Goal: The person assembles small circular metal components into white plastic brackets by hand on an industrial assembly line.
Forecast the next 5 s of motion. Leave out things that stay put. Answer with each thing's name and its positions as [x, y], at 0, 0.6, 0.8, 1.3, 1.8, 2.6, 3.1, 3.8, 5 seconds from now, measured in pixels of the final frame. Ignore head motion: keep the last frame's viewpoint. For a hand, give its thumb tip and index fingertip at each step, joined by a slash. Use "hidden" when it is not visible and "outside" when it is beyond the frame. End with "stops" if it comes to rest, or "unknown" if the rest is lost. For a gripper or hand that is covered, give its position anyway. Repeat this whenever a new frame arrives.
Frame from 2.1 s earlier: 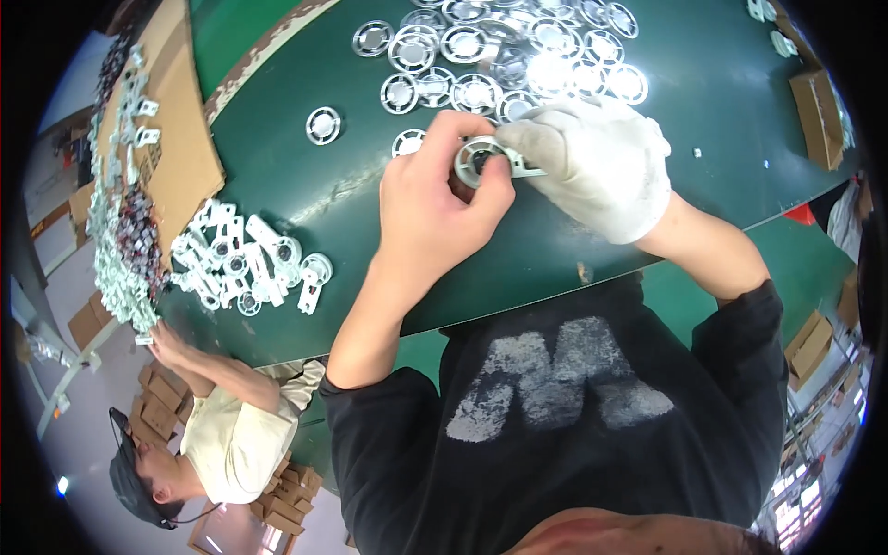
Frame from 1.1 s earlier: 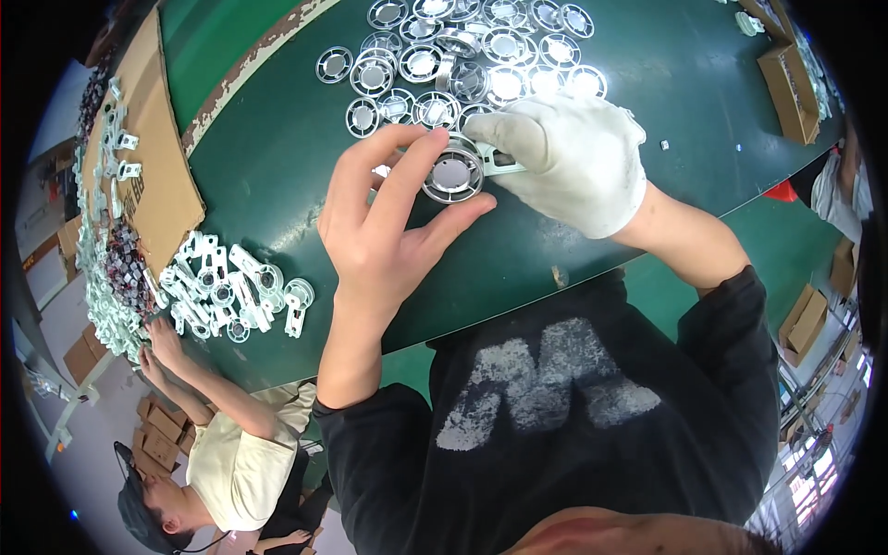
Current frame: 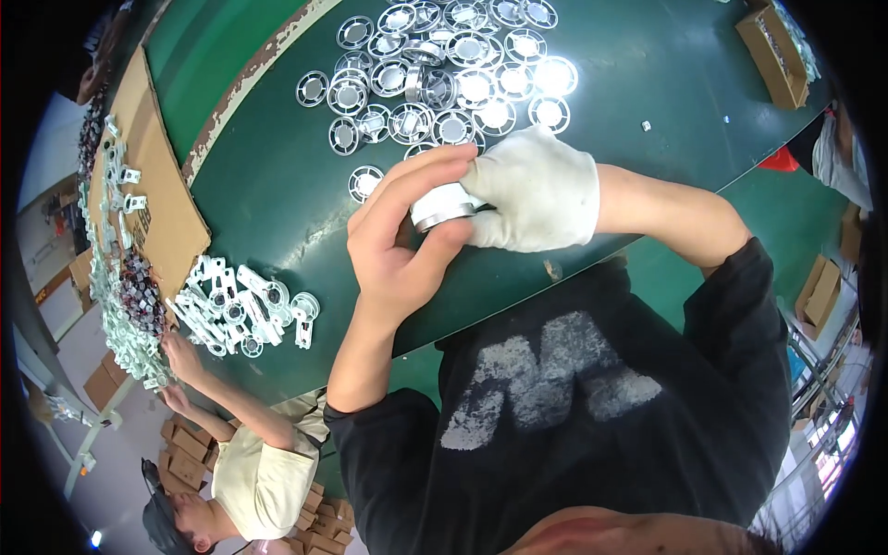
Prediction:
white plastic bracket: [451, 203] [429, 173] [288, 81] hidden hidden hidden hidden hidden hidden
round chrome cap: [444, 216] [407, 180] [264, 102] hidden hidden hidden hidden hidden hidden
white plastic bracket: hidden hidden hidden [268, 276] [453, 242] [456, 151] [453, 158] [461, 150] [477, 178]
round chrome cap: [366, 183] [366, 183] [366, 183] [366, 183] [366, 183] [378, 184] [370, 183] [367, 180] [445, 182]
left hand: [493, 245]/[463, 160] [420, 174]/[416, 145] [243, 100]/[267, 90] [317, 300]/[286, 293] [425, 289]/[389, 222] [386, 187]/[373, 174] [408, 202]/[377, 155] [419, 190]/[384, 153] [465, 203]/[435, 152]
right hand: [443, 241]/[465, 209] [442, 201]/[439, 155] [455, 160]/[427, 98] [467, 172]/[438, 145] [460, 242]/[410, 190] [470, 158]/[437, 118] [473, 162]/[449, 129] [480, 155]/[460, 128] [483, 186]/[482, 155]

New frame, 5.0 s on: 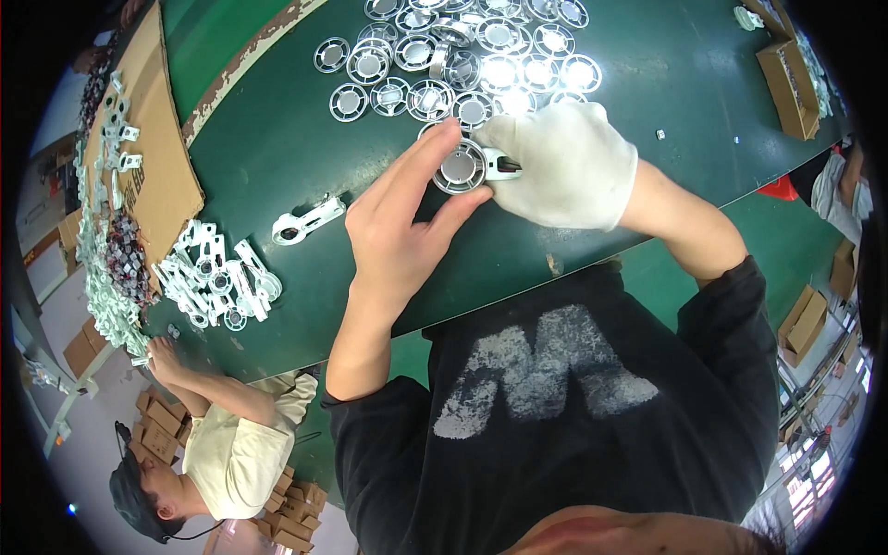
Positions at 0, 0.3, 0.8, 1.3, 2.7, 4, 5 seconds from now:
white plastic bracket: [488, 165] [508, 173] [496, 171] [240, 8] hidden hidden hidden
round chrome cap: [458, 165] [469, 171] [491, 183] [235, 21] hidden hidden hidden
white plastic bracket: [308, 221] [308, 221] [308, 221] [308, 221] [436, 195] [466, 145] [465, 165]
round chrome cap: [348, 101] [348, 101] [348, 101] [348, 101] [351, 136] [429, 152] [467, 184]
left hand: [476, 188]/[454, 132] [493, 207]/[481, 143] [513, 200]/[512, 152] [218, 49]/[222, 37] [378, 135]/[352, 111] [438, 175]/[419, 123] [477, 207]/[462, 130]
right hand: [496, 173]/[498, 143] [472, 205]/[482, 187] [479, 202]/[466, 175] [470, 144]/[446, 98] [455, 200]/[457, 163] [469, 155]/[465, 113] [453, 209]/[466, 173]

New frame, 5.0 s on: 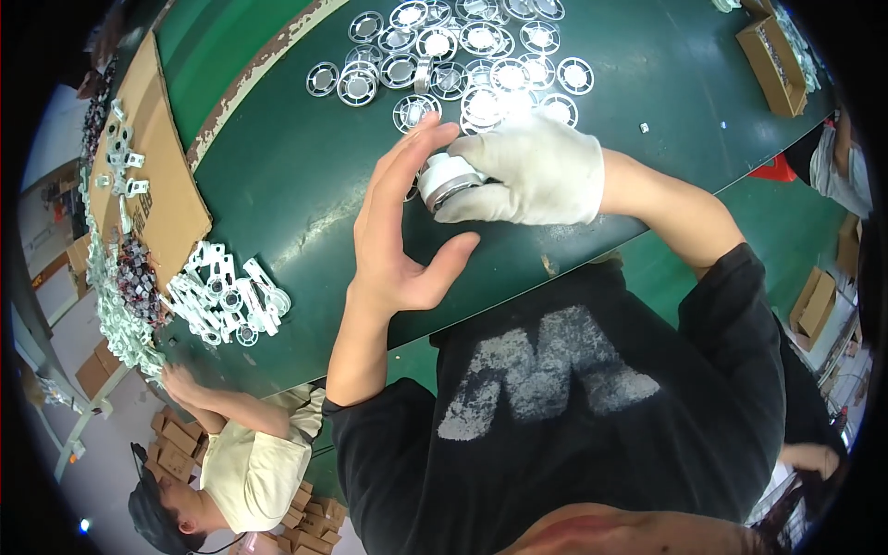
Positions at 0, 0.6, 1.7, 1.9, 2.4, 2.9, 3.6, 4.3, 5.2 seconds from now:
white plastic bracket: [452, 175] [436, 160] hidden hidden [238, 50] [238, 50] hidden hidden hidden
round chrome cap: [452, 193] [419, 174] hidden hidden [243, 31] hidden hidden hidden hidden
white plastic bracket: hidden hidden [290, 234] [456, 227] [437, 162] [443, 161] [463, 141] [470, 159] [464, 177]
round chrome cap: [411, 187] [411, 187] [411, 187] [411, 187] [388, 187] [346, 168] [348, 170] [423, 175] [448, 198]
left hand: [469, 214]/[445, 141] [434, 172]/[430, 129] [303, 276]/[294, 273] [393, 243]/[426, 250] [402, 196]/[385, 172] [349, 158]/[329, 143] [361, 179]/[317, 143] [455, 198]/[413, 141] [460, 219]/[446, 162]
right hand: [445, 217]/[458, 182] [439, 192]/[439, 141] [457, 197]/[410, 159] [447, 235]/[386, 215] [456, 161]/[438, 137] [458, 173]/[435, 143] [459, 157]/[437, 126] [456, 169]/[441, 143] [450, 224]/[456, 190]

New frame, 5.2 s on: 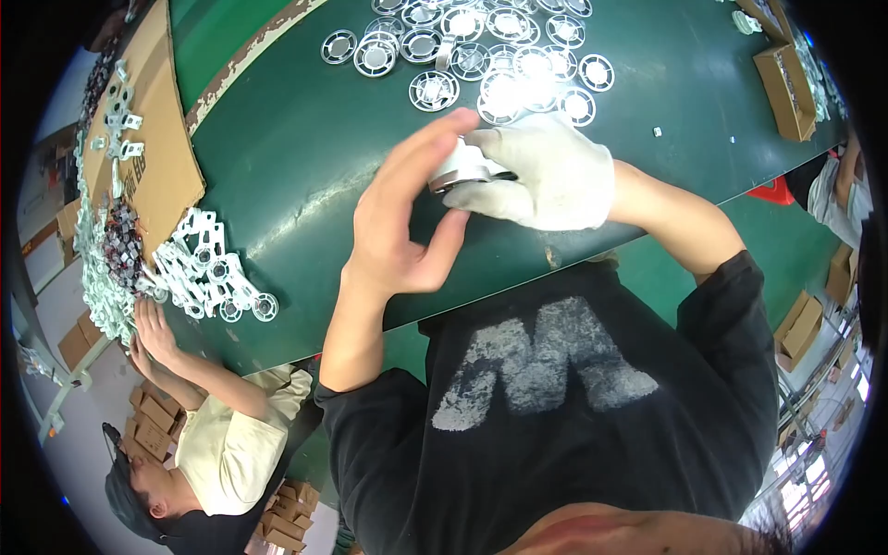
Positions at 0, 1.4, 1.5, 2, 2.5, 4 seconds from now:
white plastic bracket: [466, 165] outside outside outside outside hidden
round chrome cap: [452, 182] outside outside outside outside hidden
white plastic bracket: hidden hidden hidden hidden [325, 180] [526, 12]
left hand: [467, 202]/[462, 140] [252, 98]/[255, 96] [245, 181]/[240, 183] [259, 278]/[235, 269] [268, 157]/[265, 119] [431, 142]/[413, 108]
right hand: [456, 206]/[462, 174] [456, 199]/[445, 174] [452, 204]/[440, 178] [417, 181]/[410, 175] [357, 199]/[356, 168] [502, 25]/outside

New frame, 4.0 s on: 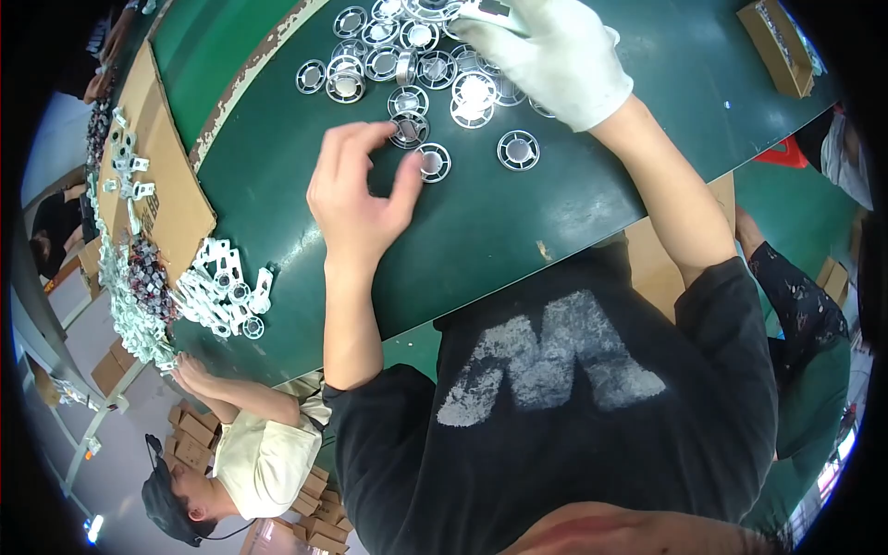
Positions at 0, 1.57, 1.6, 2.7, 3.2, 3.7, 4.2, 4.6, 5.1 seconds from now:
white plastic bracket: [483, 12] [334, 173] [361, 144] [423, 157] [357, 172] [416, 198] hidden hidden hidden
round chrome cap: [408, 130] [319, 180] [347, 151] [406, 164] [348, 192] [407, 210] hidden hidden hidden
left hand: [418, 154]/[394, 124] [359, 168]/[309, 129] [376, 160]/[327, 118] [435, 168]/[388, 125] [353, 178]/[328, 153] [433, 218]/[429, 160] [190, 46]/[205, 29] [245, 252]/[237, 247] [322, 247]/[315, 239]
right hand: [460, 31]/outside [384, 165]/[380, 154] [399, 157]/[396, 148] [446, 165]/[434, 147] [364, 212]/[383, 193] [428, 206]/[450, 189] [449, 104]/[432, 69] [475, 126]/[445, 111] [434, 207]/[392, 194]

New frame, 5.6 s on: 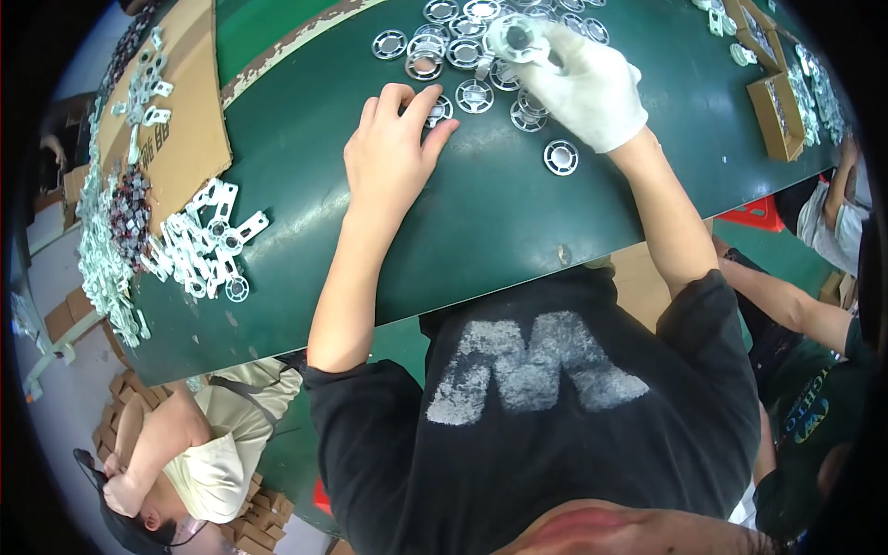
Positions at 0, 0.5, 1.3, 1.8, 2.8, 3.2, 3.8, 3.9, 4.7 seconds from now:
white plastic bracket: [524, 42] [477, 149] [489, 148] [486, 151] [465, 169] [466, 158] outside outside hidden
round chrome cap: [437, 111] [456, 137] [461, 150] [459, 154] [457, 182] [456, 171] outside outside hidden
left hand: [446, 122]/[429, 89] [476, 157]/[428, 117] [476, 175]/[475, 109] [473, 177]/[476, 118] [493, 181]/[487, 138] [475, 174]/[476, 129] outside outside [336, 209]/[326, 176]
right hand: [513, 60]/[519, 33] [485, 154]/[473, 130] [491, 150]/[490, 133] [489, 153]/[479, 126] [463, 184]/[467, 159] [457, 171]/[474, 151] [480, 108]/[475, 73] [470, 113]/[463, 82] [469, 169]/[450, 134]

